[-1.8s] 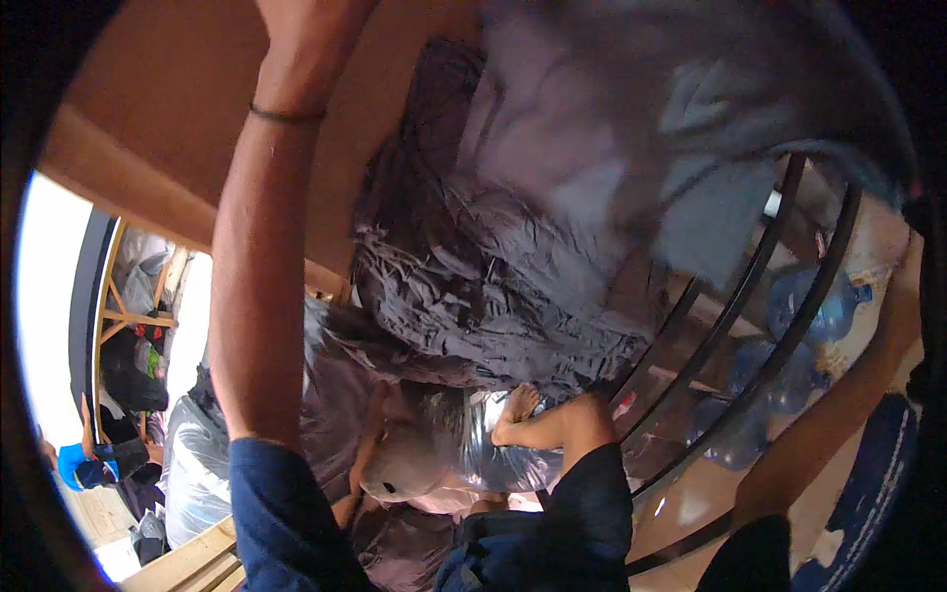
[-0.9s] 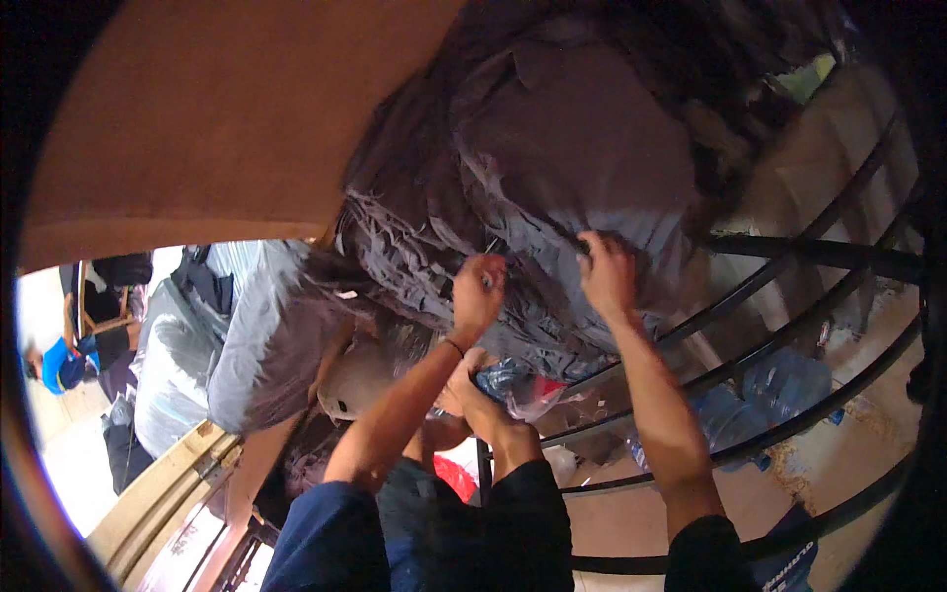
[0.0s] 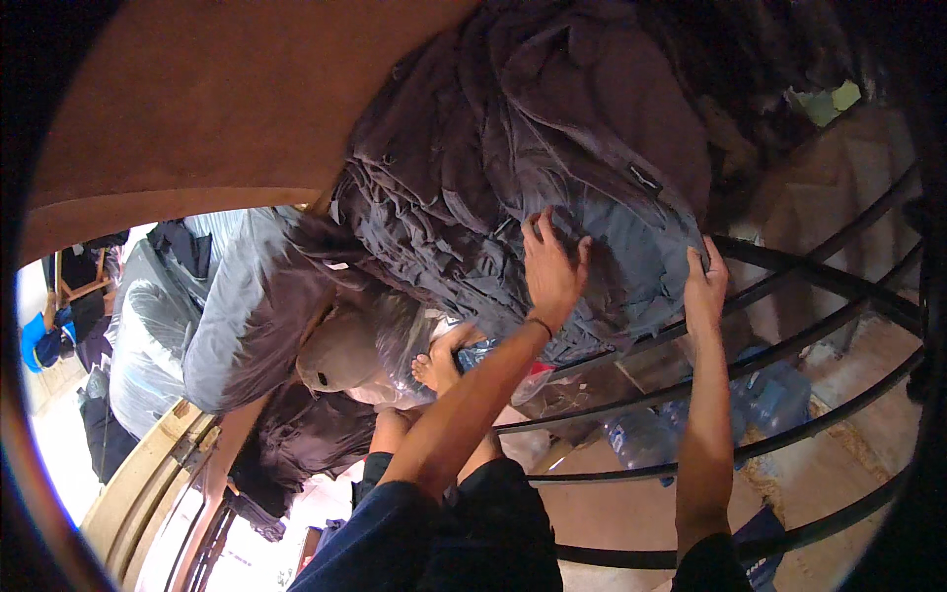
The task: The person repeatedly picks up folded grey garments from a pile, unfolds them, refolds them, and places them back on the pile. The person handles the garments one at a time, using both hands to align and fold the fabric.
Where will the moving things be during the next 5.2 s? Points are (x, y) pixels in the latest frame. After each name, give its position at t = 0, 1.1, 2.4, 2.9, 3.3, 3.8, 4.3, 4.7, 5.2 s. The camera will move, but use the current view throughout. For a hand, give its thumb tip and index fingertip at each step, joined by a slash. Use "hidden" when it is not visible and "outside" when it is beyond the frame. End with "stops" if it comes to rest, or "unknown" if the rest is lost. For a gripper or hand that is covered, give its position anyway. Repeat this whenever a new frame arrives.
bundle of grey garments: (607, 126) (620, 145) (635, 152) (631, 159) (589, 160) (636, 143) (636, 142) (589, 146) (678, 136)
left hand: (583, 237)/(554, 214) (556, 260)/(538, 246) (564, 256)/(546, 227) (592, 234)/(559, 207) (635, 302)/(629, 286) (555, 255)/(544, 225) (583, 216)/(563, 192) (616, 257)/(609, 225) (581, 230)/(568, 190)
right hand: (694, 249)/(702, 235) (663, 289)/(680, 264) (717, 260)/(724, 240) (713, 260)/(717, 260) (617, 312)/(639, 271) (716, 269)/(730, 258) (717, 252)/(735, 254) (615, 292)/(649, 260) (766, 224)/(790, 222)

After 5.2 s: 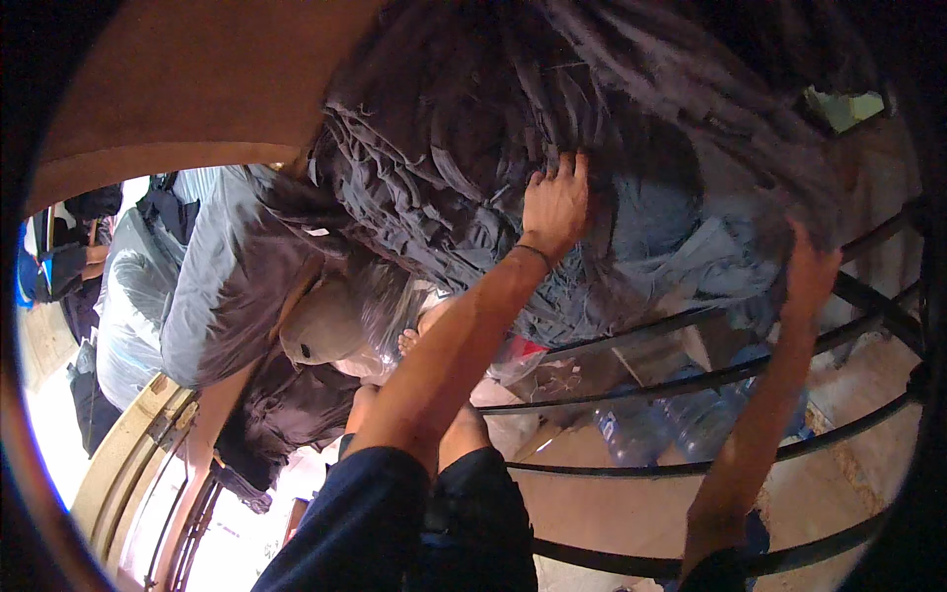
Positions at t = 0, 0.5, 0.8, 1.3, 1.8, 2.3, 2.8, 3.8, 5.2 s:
bundle of grey garments: (703, 111) (635, 100) (639, 129) (526, 231) (643, 162) (620, 202) (648, 220) (563, 287) (411, 281)
small grey cloth piece: hidden hidden hidden hidden hidden hidden hidden (433, 122) (372, 411)
left hand: (587, 204)/(576, 159) (666, 251)/(646, 242) (558, 60)/(566, 81) (321, 280)/(330, 262) (666, 159)/(676, 113) (540, 118)/(481, 73) (555, 72)/(517, 63) (355, 310)/(346, 279) (353, 479)/(345, 475)
right hand: (791, 219)/(814, 221) (614, 280)/(661, 251) (662, 338)/(689, 305) (529, 487)/(544, 450) (710, 339)/(744, 324) (648, 344)/(659, 359) (653, 310)/(631, 307) (585, 390)/(605, 373) (474, 350)/(480, 338)

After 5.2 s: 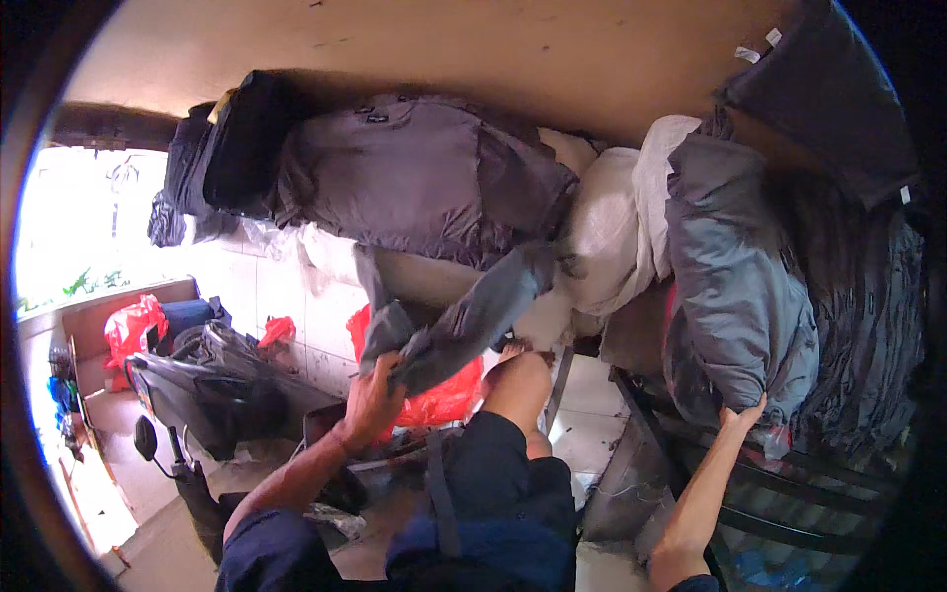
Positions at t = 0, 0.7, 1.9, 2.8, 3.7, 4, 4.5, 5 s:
small grey cloth piece: (451, 326) (409, 361) (409, 361) (409, 361) (409, 361) (409, 361) hidden hidden
bundle of grey garments: hidden hidden hidden (900, 331) (900, 331) (900, 314) (911, 314) (906, 334)
left hand: (395, 387)/(392, 364) (640, 273)/(615, 253) (288, 237)/(290, 236) (654, 209)/(650, 206) (918, 321)/(915, 318) unknown
right hand: (769, 390)/(753, 386) (773, 430)/(765, 432) (520, 263)/(528, 258) unknown

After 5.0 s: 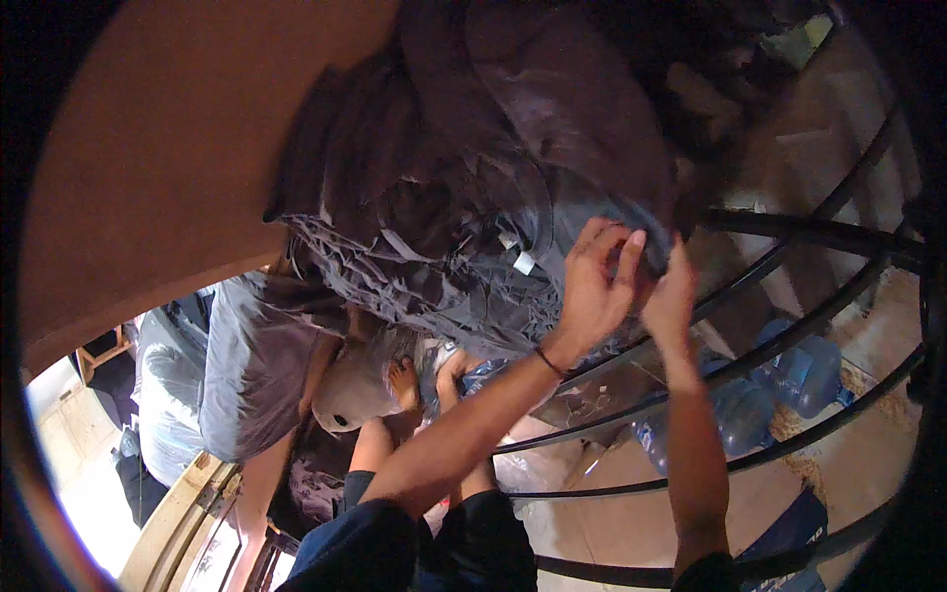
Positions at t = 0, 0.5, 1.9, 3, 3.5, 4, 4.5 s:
bundle of grey garments: (577, 126) (574, 133) (568, 124) (580, 145) (577, 147) (583, 148) (606, 139)
left hand: (620, 235)/(607, 230) (605, 260)/(599, 255) (620, 237)/(610, 237) (588, 244)/(567, 239) (570, 245)/(574, 260) (571, 276)/(559, 258) (559, 258)/(541, 231)
right hand: (642, 248)/(648, 224) (607, 276)/(620, 252) (578, 285)/(599, 244) (634, 243)/(642, 265) (616, 263)/(626, 262) (618, 268)/(631, 259) (680, 226)/(690, 215)

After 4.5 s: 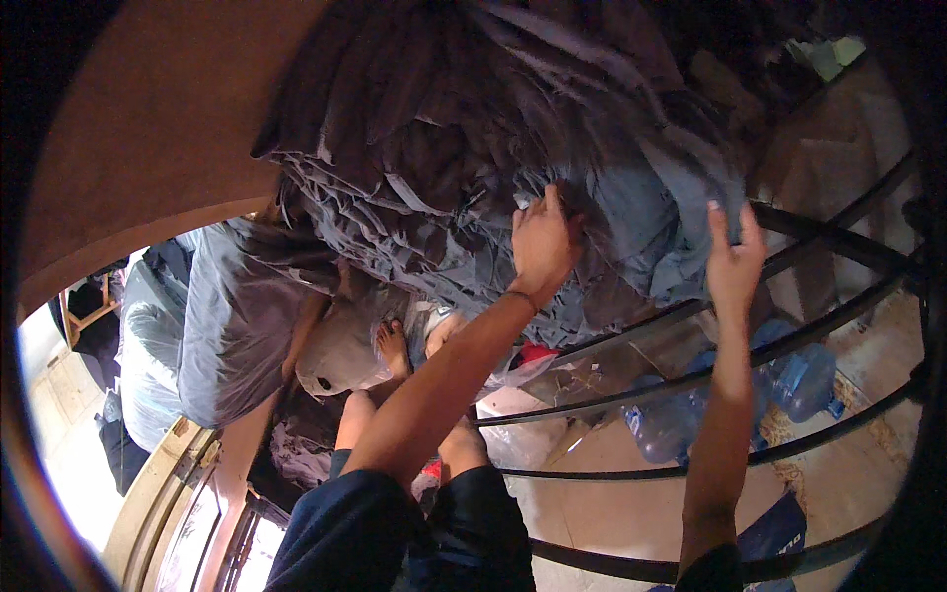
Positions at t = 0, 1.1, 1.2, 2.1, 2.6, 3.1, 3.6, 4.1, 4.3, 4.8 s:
bundle of grey garments: (629, 111) (618, 89) (628, 91) (661, 120) (665, 116) (677, 111) (701, 105) (620, 89) (627, 103) (520, 202)
left hand: (577, 225)/(559, 194) (674, 201)/(656, 189) (681, 192)/(660, 168) (585, 214)/(563, 200) (647, 191)/(630, 167) (599, 220)/(591, 204) (597, 188)/(566, 154) (647, 174)/(609, 159) (575, 61)/(565, 73) (389, 224)/(417, 224)
right hand: (712, 206)/(720, 198) (663, 200)/(695, 178) (700, 183)/(719, 170) (710, 218)/(725, 209) (736, 203)/(758, 202) (733, 227)/(761, 211) (742, 192)/(766, 183) (620, 227)/(658, 199) (663, 272)/(692, 240) (510, 435)/(532, 413)

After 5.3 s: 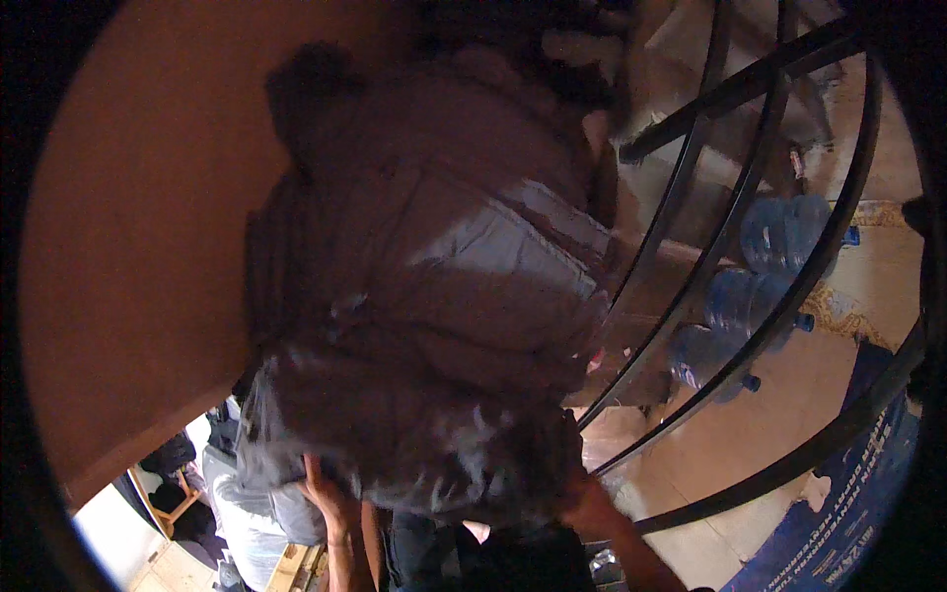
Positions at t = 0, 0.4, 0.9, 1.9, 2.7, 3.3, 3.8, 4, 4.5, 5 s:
bundle of grey garments: (429, 326) (486, 239) (523, 261) (553, 280) (433, 516) stops
grey garment: hidden hidden hidden hidden hidden hidden (434, 169) (434, 169) (434, 169) (427, 150)
left hand: (306, 437)/(319, 420) (492, 260)/(469, 217) (373, 246)/(350, 230) (431, 314)/(377, 300) (418, 590)/(402, 588) (457, 578)/(462, 573) (405, 518)/(400, 513) (383, 469)/(380, 464) (402, 250)/(402, 219) (447, 221)/(431, 192)
right hand: (547, 504)/(548, 474) (587, 354)/(608, 329) (577, 390)/(589, 370) (568, 406)/(598, 393) (443, 562)/(443, 551) (468, 517)/(468, 515) (458, 494)/(457, 485) (531, 381)/(531, 374) (501, 187)/(503, 172) (492, 192)/(489, 175)

